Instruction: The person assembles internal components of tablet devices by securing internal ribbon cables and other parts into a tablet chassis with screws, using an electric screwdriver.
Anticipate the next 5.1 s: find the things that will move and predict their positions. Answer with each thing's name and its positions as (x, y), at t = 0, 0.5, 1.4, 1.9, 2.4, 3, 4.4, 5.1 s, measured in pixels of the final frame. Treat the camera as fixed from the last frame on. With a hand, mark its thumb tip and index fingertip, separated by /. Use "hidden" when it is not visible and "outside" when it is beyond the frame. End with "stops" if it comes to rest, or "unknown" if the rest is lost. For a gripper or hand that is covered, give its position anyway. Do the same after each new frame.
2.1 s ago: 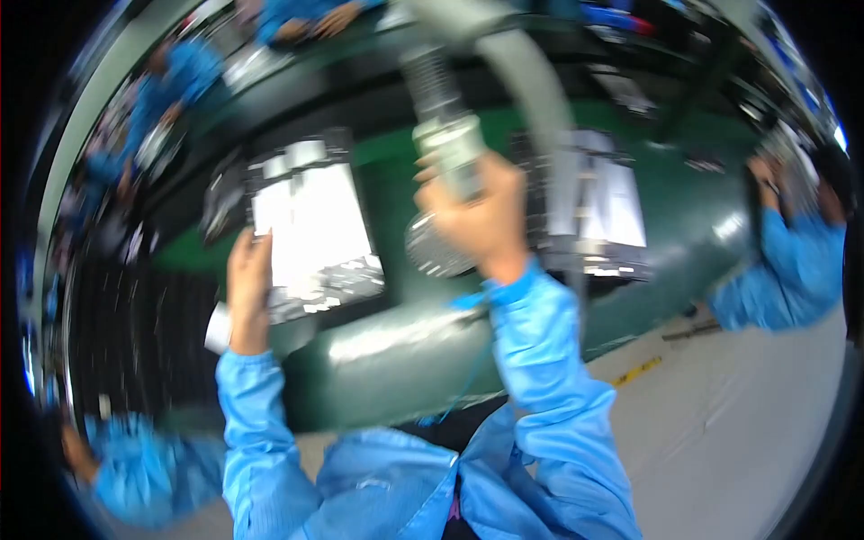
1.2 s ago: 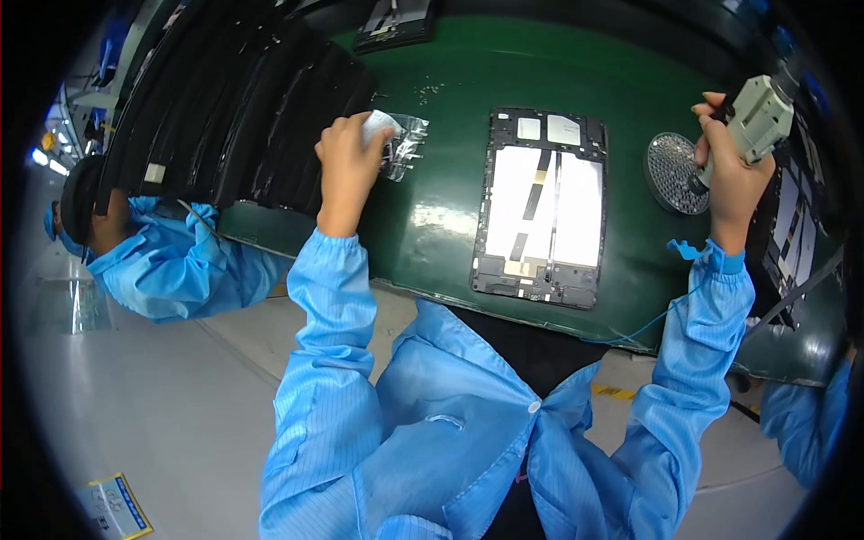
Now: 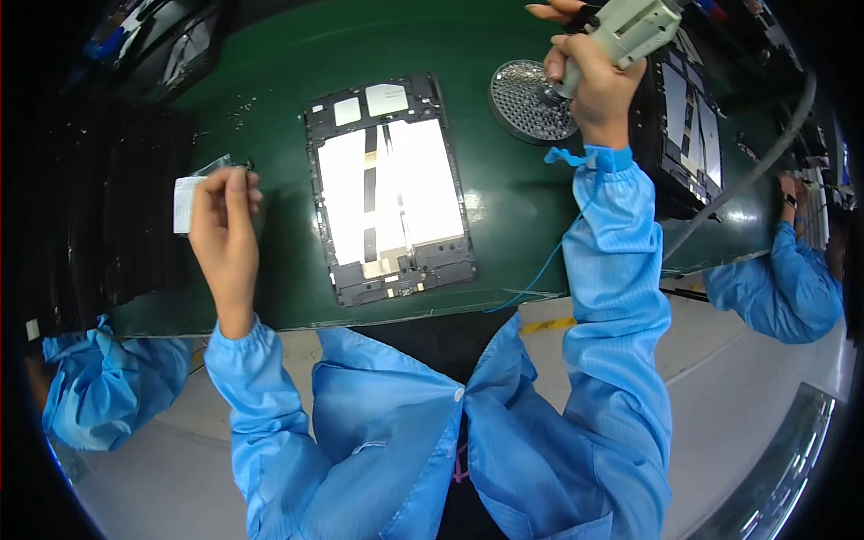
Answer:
electric screwdriver: (625, 30) (618, 30) (588, 45) (601, 37) (611, 31) outside (318, 58) (326, 27)
small thin metal bracket: (247, 166) (293, 89) (279, 84) (289, 88) (325, 91) (327, 91) (330, 94) (323, 94)
left hand: (241, 174)/(248, 168) (276, 97)/(284, 87) (269, 97)/(270, 88) (279, 102)/(280, 93) (308, 101)/(309, 95) (310, 98)/(316, 95) (317, 100)/(323, 95) (312, 94)/(317, 95)
right hand: (563, 34)/(556, 11) (559, 30)/(556, 28) (550, 34)/(539, 6) (550, 34)/(541, 10) (559, 34)/(546, 11) outside (279, 31)/(264, 17) (290, 17)/(276, 7)

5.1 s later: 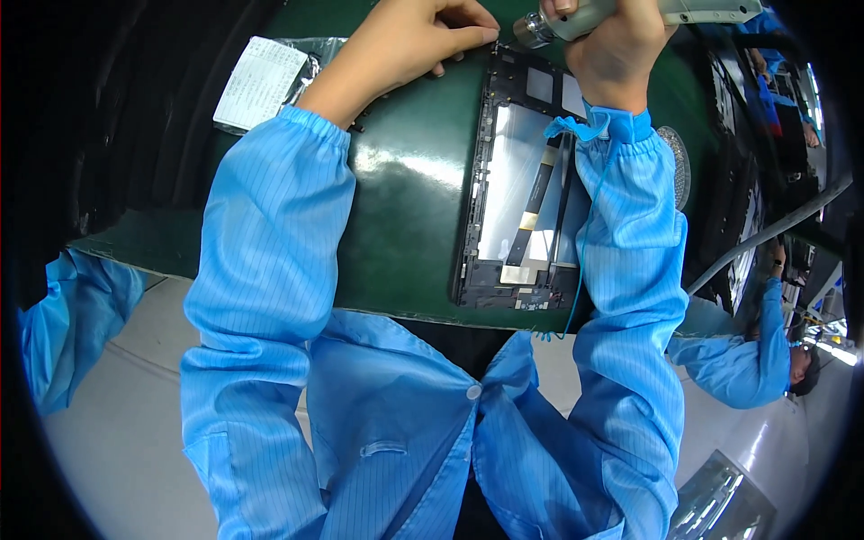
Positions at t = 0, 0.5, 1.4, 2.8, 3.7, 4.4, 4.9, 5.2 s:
electric screwdriver: (621, 11) (661, 24) (671, 24) (610, 11) (605, 9) (564, 29) (555, 31) (554, 31)
small thin metal bracket: (502, 42) (517, 42) (531, 41) (511, 47) hidden hidden hidden hidden
left hand: (494, 34)/(487, 36) (535, 63)/(514, 31) (523, 50)/(518, 33) (505, 37)/(493, 29) stops

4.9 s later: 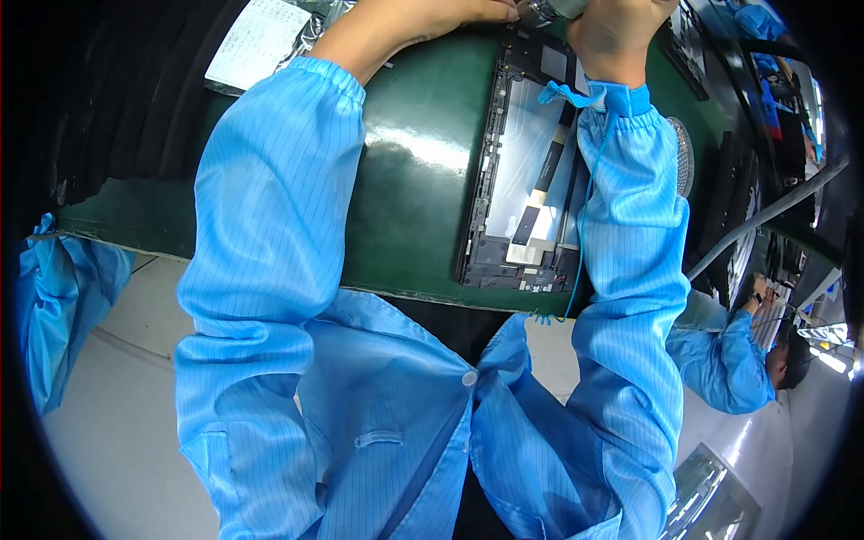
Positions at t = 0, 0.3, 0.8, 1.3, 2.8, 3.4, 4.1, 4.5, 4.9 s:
electric screwdriver: (560, 7) (559, 7) outside outside (756, 189) (750, 158) (770, 176) (768, 173) (768, 168)
tablet chassis: hidden hidden hidden hidden (759, 55) (714, 6) (572, 170) (566, 172) (566, 172)
small thin metal bracket: hidden hidden hidden hidden hidden hidden hidden (389, 57) (352, 49)
left hand: (515, 13)/(500, 7) (513, 12)/(501, 6) (510, 12)/(494, 11) (526, 10)/outside outside outside (522, 130)/(493, 66) (382, 61)/(384, 48) (346, 57)/(337, 43)
right hand: outside outside outside outside (734, 171)/(749, 152) (741, 164)/(752, 154) (740, 153)/(748, 134) (737, 151)/(745, 132) (736, 146)/(741, 129)

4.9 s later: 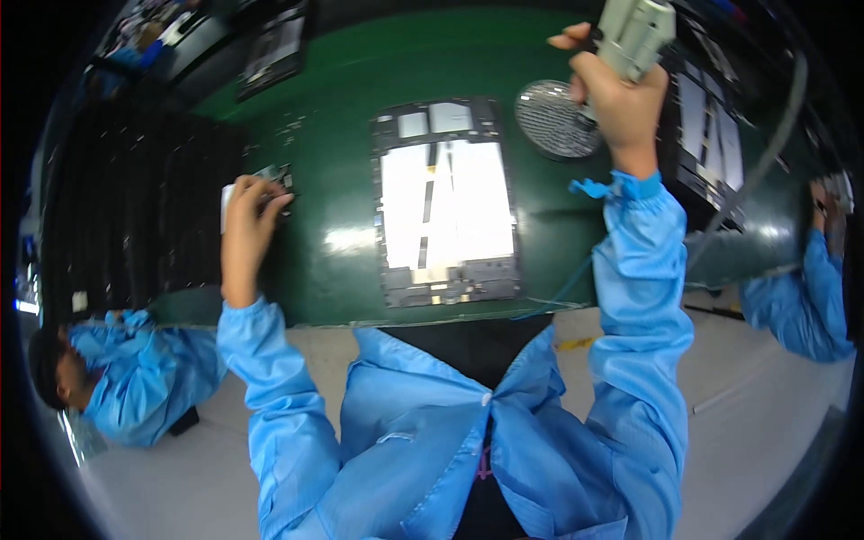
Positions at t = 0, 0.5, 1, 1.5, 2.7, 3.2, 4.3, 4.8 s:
electric screwdriver: (630, 38) (630, 55) (625, 73) (615, 78) (383, 73) (391, 76) (383, 89) (381, 90)
small thin metal bracket: (288, 193) (330, 89) (344, 94) (358, 90) (400, 107) stops
left hand: (286, 199)/(277, 193) (318, 102)/(322, 94) (334, 106)/(336, 93) (343, 105)/(346, 95) (387, 106)/(391, 102) stops
right hand: (578, 55)/(567, 35) (578, 70)/(573, 46) (577, 74)/(569, 48) (572, 74)/(565, 48) (347, 38)/(331, 26) (354, 34)/(339, 20) (348, 38)/(337, 27) (346, 39)/(336, 28)

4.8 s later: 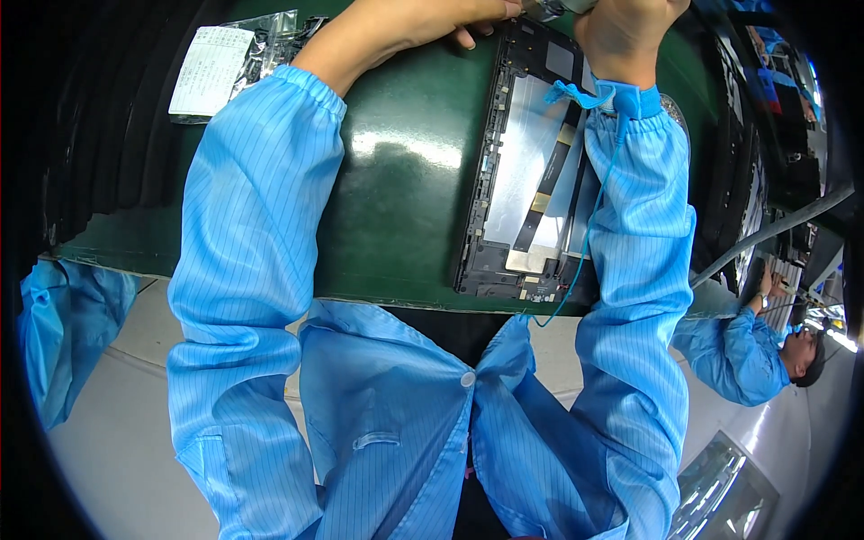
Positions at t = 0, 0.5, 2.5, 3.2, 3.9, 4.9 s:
electric screwdriver: (574, 4) (572, 7) (750, 136) (736, 102) (750, 110) (774, 146)
tablet chassis: (537, 165) (537, 165) outside outside outside outside
tablet chassis: hidden hidden (799, 123) (761, 106) (733, 27) (530, 155)
left hand: (516, 10)/(515, 17) (514, 10)/(512, 18) outside (684, 39)/(641, 10) outside (388, 96)/(370, 75)
right hand: outside outside (735, 127)/(749, 112) (721, 117)/(744, 98) (740, 125)/(751, 112) (750, 115)/(744, 97)

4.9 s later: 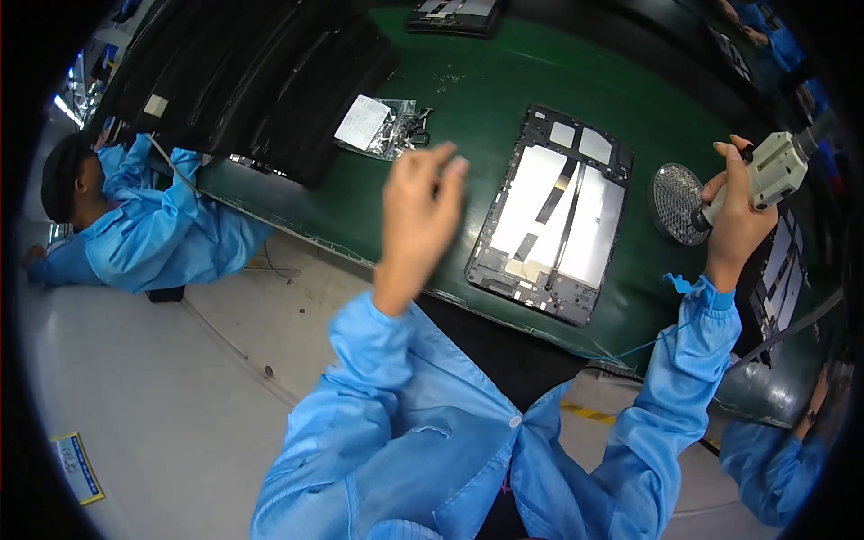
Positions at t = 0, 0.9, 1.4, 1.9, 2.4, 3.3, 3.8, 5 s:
electric screwdriver: (767, 171) (772, 183) (762, 182) (756, 190) (742, 197) (693, 99) (643, 77) (593, 70)
small thin metal bracket: hidden (421, 118) (492, 43) (522, 81) (524, 81) (548, 106) (551, 113) (544, 125)
left hand: (463, 166)/(455, 152) (418, 114)/(410, 108) (484, 50)/(484, 39) (513, 88)/(509, 77) (512, 88)/(508, 80) (535, 104)/(536, 105) (540, 110)/(541, 109) (537, 117)/(543, 123)
right hand: (733, 149)/(732, 137) (742, 189)/(758, 154) (721, 167)/(726, 135) (729, 176)/(732, 143) (722, 169)/(721, 141) (660, 70)/(648, 44) (613, 47)/(592, 19) (561, 45)/(550, 27)

